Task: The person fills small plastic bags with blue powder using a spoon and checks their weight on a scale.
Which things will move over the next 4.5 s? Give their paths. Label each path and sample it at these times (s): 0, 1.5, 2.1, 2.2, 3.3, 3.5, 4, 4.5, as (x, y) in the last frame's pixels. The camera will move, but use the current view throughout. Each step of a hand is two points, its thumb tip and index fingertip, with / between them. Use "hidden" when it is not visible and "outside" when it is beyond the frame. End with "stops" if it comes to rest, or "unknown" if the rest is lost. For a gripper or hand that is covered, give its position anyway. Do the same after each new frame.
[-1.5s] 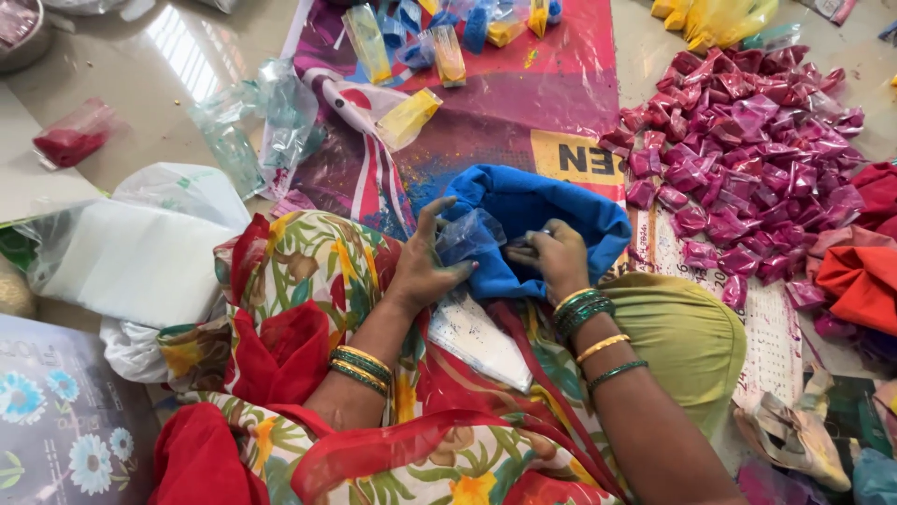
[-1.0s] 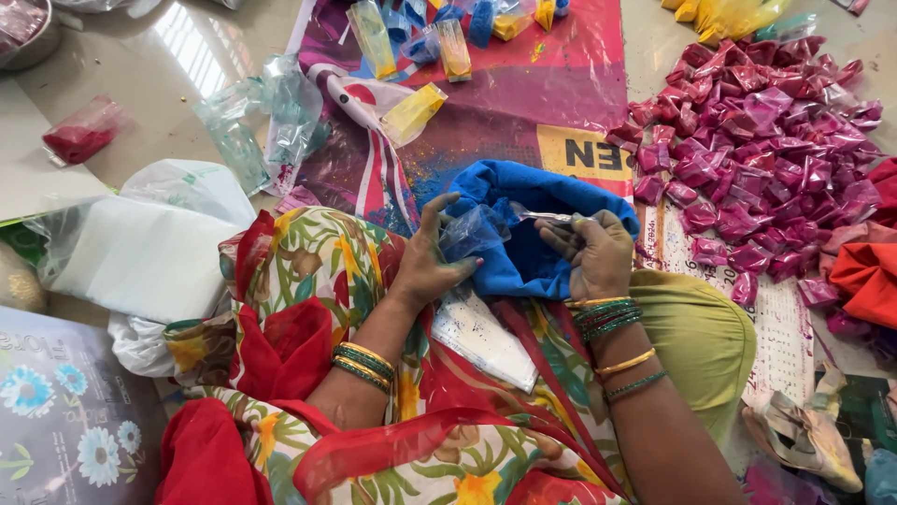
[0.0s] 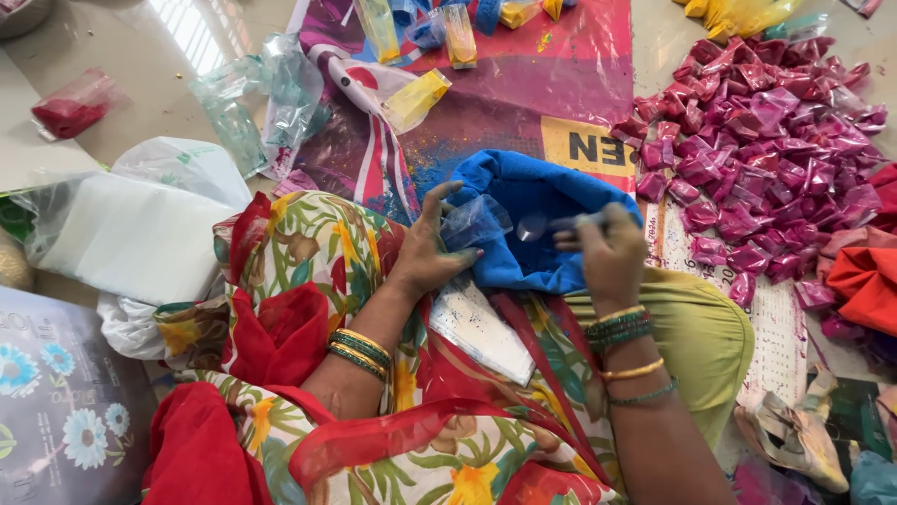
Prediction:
metal spoon: (555, 224) (523, 227) hidden hidden hidden hidden hidden hidden
small clear plastic bag: (474, 223) (471, 222) (474, 222) (474, 223) (491, 202) (487, 203) (501, 223) (502, 224)
left hand: (480, 256)/(458, 182) (480, 256)/(458, 182) (481, 256)/(457, 182) (481, 255)/(457, 182) (449, 215)/(448, 210) (445, 215)/(443, 208) (472, 255)/(487, 213) (458, 234)/(482, 203)
right hand: (584, 217)/(584, 228) (536, 233)/(539, 238) (541, 251)/(547, 238) (541, 240)/(557, 230) (527, 229)/(523, 223) (519, 230)/(515, 222) (525, 230)/(522, 217) (519, 241)/(511, 231)

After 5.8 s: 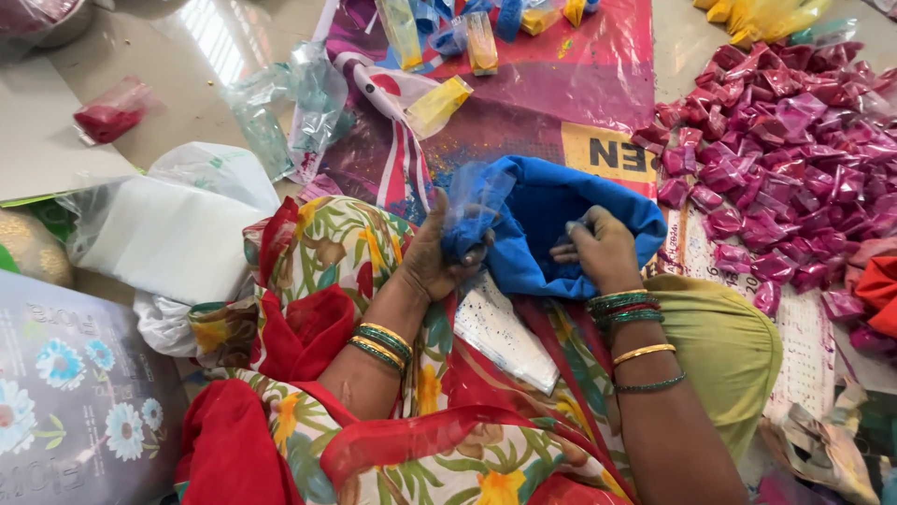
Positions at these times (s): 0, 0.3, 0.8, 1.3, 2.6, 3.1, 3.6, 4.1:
metal spoon: (569, 233) (576, 225) (585, 220) (592, 194) hidden hidden hidden hidden
small clear plastic bag: (474, 213) (485, 221) (487, 213) (495, 218) (491, 211) (507, 227) (554, 117) outside
left hand: (433, 190)/(488, 214) (463, 203)/(482, 215) (470, 205)/(472, 205) (474, 207)/(477, 208) (460, 200)/(485, 203) (496, 242)/(497, 210) (429, 178)/(434, 171) (425, 209)/(438, 205)
right hand: (570, 224)/(573, 232) (611, 205)/(611, 211) (634, 199)/(635, 206) (662, 182)/(662, 185) (521, 251)/(537, 197) (511, 256)/(518, 232) (566, 90)/(567, 106) outside

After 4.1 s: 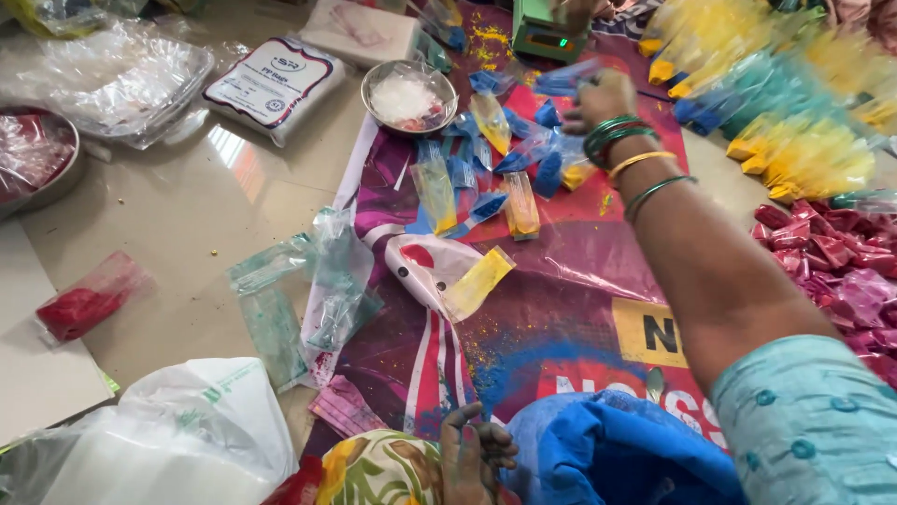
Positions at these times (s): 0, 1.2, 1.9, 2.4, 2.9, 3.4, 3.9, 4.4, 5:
left hand: (463, 428)/(474, 409) (557, 442)/(551, 445) outside outside (567, 483)/(547, 485) outside outside outside outside
right hand: (576, 88)/(568, 91) outside outside outside outside outside outside outside outside

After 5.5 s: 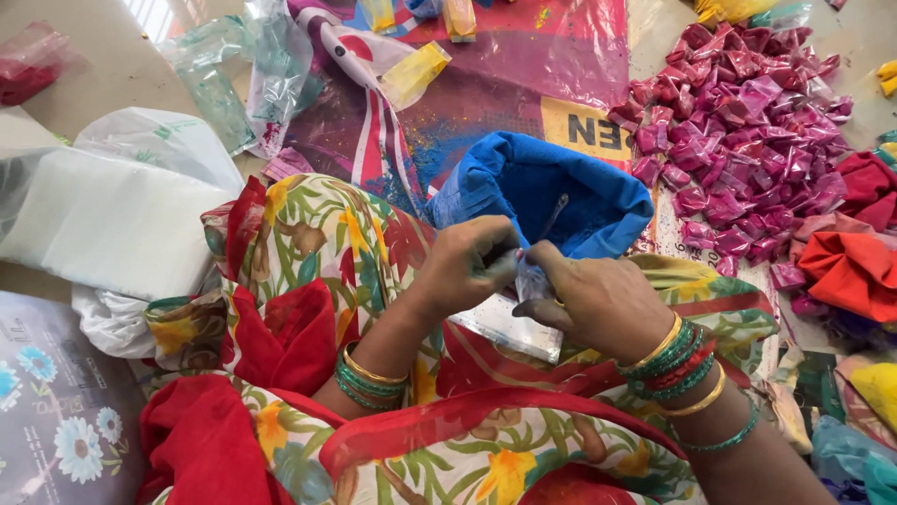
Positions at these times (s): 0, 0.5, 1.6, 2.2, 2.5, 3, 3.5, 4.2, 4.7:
metal spoon: (555, 215) (555, 215) (555, 215) (555, 215) (552, 217) (545, 231) (568, 204) (563, 229) (563, 247)
small clear plastic bag: (530, 283) (528, 274) (509, 252) (495, 229) (483, 216) (480, 212) (477, 215) (477, 221) (474, 223)
left hand: (515, 261)/(512, 253) (522, 307)/(543, 227) (492, 265)/(519, 217) (483, 246)/(492, 204) (473, 239)/(477, 196) (466, 232)/(471, 191) (459, 237)/(463, 194) (463, 253)/(466, 199) (466, 257)/(468, 203)
right hand: (523, 311)/(539, 276) (537, 309)/(523, 289) (528, 281)/(521, 271) (558, 210)/(571, 210) (546, 207)/(555, 204) (553, 216)/(561, 222) (602, 205)/(608, 210) (583, 222)/(585, 227) (592, 221)/(597, 232)

